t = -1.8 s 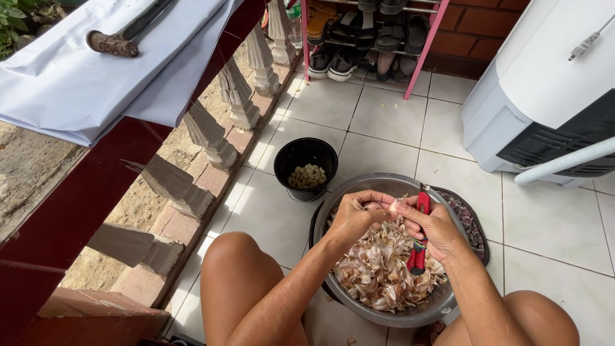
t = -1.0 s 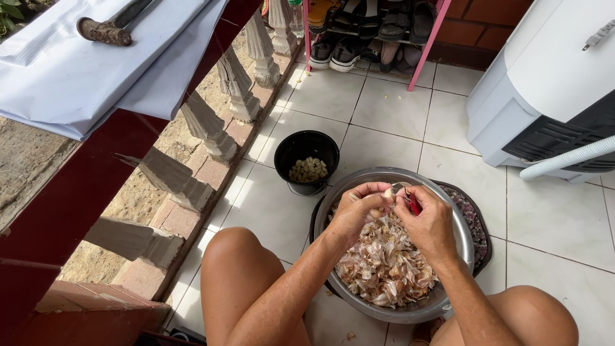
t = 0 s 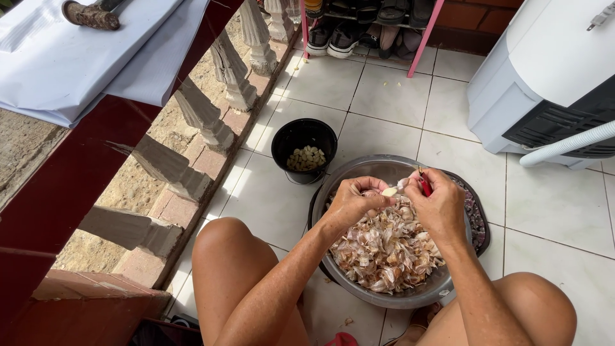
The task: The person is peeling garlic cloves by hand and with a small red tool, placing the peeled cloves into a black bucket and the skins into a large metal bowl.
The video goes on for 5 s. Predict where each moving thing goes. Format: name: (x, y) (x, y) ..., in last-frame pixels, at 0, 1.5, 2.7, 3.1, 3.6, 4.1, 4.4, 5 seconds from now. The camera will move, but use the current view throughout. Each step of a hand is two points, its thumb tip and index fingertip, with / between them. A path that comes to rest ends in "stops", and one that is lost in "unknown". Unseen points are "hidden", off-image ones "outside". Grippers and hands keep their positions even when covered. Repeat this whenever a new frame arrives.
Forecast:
red utility knife: (425, 188) (420, 192) (434, 186) (427, 201) (428, 209) (413, 208) (430, 213) (421, 223)
garlic clove: (389, 191) (389, 192) (403, 176) (387, 186) (385, 187) (322, 145) hidden hidden
handful of unpeeled garlic cloves: (368, 193) (365, 199) (371, 204) (372, 207) (369, 208) (331, 169) (376, 185) (372, 196)
left hand: (395, 204)/(388, 194) (389, 198)/(388, 189) (384, 189)/(385, 182) (389, 191)/(390, 183) (384, 192)/(387, 180) (317, 141)/(328, 153) (395, 202)/(389, 171) (384, 212)/(388, 186)
right hand: (410, 183)/(410, 181) (394, 195)/(397, 194) (415, 182)/(414, 181) (408, 183)/(406, 182) (403, 191)/(402, 182) (400, 213)/(392, 208) (400, 196)/(403, 186) (396, 211)/(392, 201)

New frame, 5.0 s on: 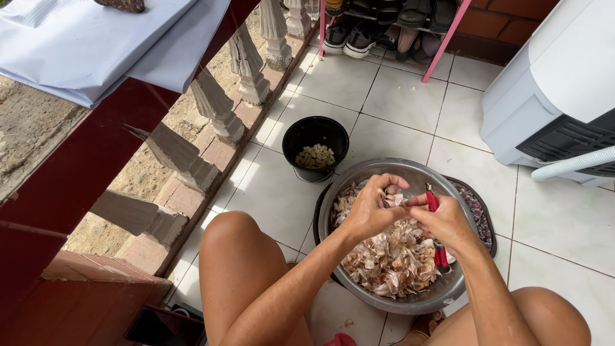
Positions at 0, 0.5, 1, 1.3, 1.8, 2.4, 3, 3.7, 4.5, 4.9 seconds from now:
red utility knife: (436, 229) (432, 224) (412, 197) (413, 195) (432, 229) (433, 227) (431, 228) (429, 224) (426, 224) (424, 226)
small garlic clove: (399, 200) (398, 186) (402, 185) (403, 185) (405, 188) (409, 187) (395, 181) (402, 180) (389, 180) (391, 183)
handful of unpeeled garlic cloves: (389, 197) (378, 194) (382, 196) (381, 195) (379, 195) (377, 194) hidden hidden hidden hidden
left hand: (402, 215)/(407, 188) (398, 193)/(400, 190) (402, 193)/(402, 187) (400, 192)/(400, 188) (401, 195)/(402, 191) (402, 196)/(408, 178) (395, 186)/(396, 175) (398, 188)/(399, 178) (391, 185)/(390, 174) (394, 189)/(393, 176)
right hand: (411, 214)/(407, 204) (420, 188)/(412, 183) (411, 203)/(408, 183) (412, 200)/(409, 184) (422, 195)/(415, 187) (426, 194)/(423, 187) (418, 200)/(413, 179) (423, 186)/(411, 178) (414, 189)/(408, 176) (408, 195)/(398, 185)

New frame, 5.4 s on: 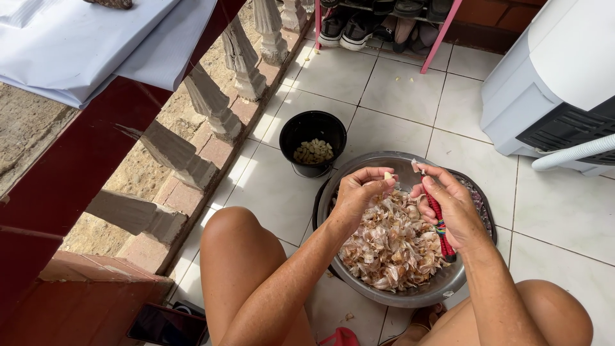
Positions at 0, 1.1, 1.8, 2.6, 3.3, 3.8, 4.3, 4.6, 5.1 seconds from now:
red utility knife: (437, 216) (441, 215) (435, 202) (426, 219) (424, 221) (419, 223) (431, 219) (430, 225) (408, 192)
small garlic clove: (388, 177) (407, 194) hidden hidden hidden hidden hidden hidden hidden
large garlic clove: hidden hidden hidden (395, 197) (391, 199) (394, 202) (411, 183) (402, 188) (393, 181)
handful of unpeeled garlic cloves: hidden hidden (385, 187) (381, 191) (381, 202) (383, 201) (375, 186) (380, 190) (370, 184)
left hand: (396, 182)/(391, 171) (399, 199)/(407, 181) (399, 210)/(398, 173) (390, 207)/(406, 180) (398, 209)/(397, 198) (401, 209)/(393, 201) (403, 192)/(397, 177) (406, 198)/(402, 184) (399, 191)/(389, 181)
right hand: (426, 177)/(416, 168) (416, 188)/(418, 187) (412, 194)/(413, 193) (395, 205)/(395, 197) (397, 201)/(396, 197) (394, 204)/(391, 197) (419, 189)/(416, 175) (412, 191)/(410, 186) (407, 195)/(401, 174)

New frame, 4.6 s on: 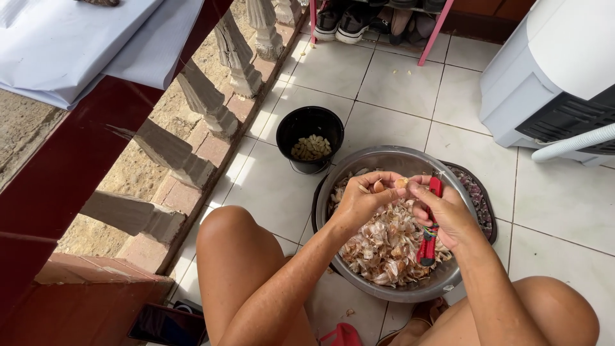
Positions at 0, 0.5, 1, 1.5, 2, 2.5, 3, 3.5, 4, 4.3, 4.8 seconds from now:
red utility knife: (430, 221) (407, 188) (408, 187) (435, 223) (425, 222) (429, 228) (424, 223) (425, 228) (420, 219) (422, 223) (424, 223)
large garlic clove: (401, 184) (392, 177) (395, 179) (401, 182) (398, 181) (386, 175) (391, 173) (389, 171) (391, 170) stops
handful of unpeeled garlic cloves: (379, 186) (368, 180) (372, 181) (372, 184) (371, 192) (369, 197) (370, 192) (369, 195) (374, 199) stops
left hand: (405, 194)/(401, 180) (398, 187)/(388, 177) (402, 189)/(393, 179) (401, 194)/(395, 182) (396, 183)/(395, 178) (387, 181)/(384, 167) (392, 181)/(390, 167) (386, 174)/(384, 164) (387, 175)/(385, 166) (387, 175)/(386, 166) (390, 176)/(390, 167)
right hand: (411, 187)/(410, 181) (407, 191)/(399, 170) (410, 191)/(402, 172) (414, 187)/(405, 178) (414, 187)/(405, 182) (407, 193)/(398, 175) (418, 185)/(404, 176) (407, 193)/(398, 177) (412, 185)/(399, 174) (414, 186)/(399, 174) (417, 186)/(405, 176)

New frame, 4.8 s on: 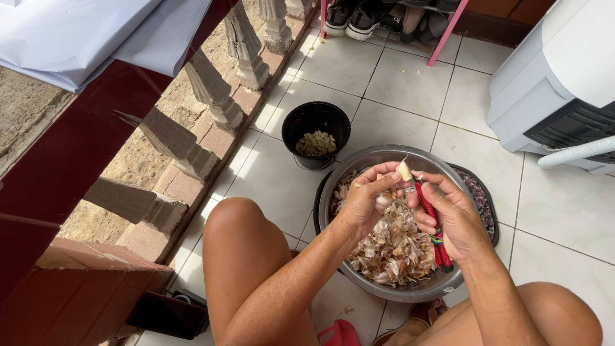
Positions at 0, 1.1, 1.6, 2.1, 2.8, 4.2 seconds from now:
red utility knife: (432, 223) (433, 228) (456, 219) (440, 224) (436, 222) (442, 226)
large garlic clove: (405, 171) (403, 174) (399, 175) (403, 187) (405, 185) (408, 181)
handful of unpeeled garlic cloves: (383, 199) (383, 198) (383, 180) (386, 183) (387, 183) (382, 191)
left hand: (399, 175)/(400, 166) (400, 174)/(406, 167) (408, 183)/(406, 171) (414, 199)/(406, 182) (417, 196)/(405, 179) (410, 187)/(410, 176)
right hand: (427, 185)/(415, 175) (428, 183)/(415, 176) (441, 185)/(429, 172) (424, 190)/(412, 182) (428, 190)/(415, 176) (427, 188)/(418, 178)

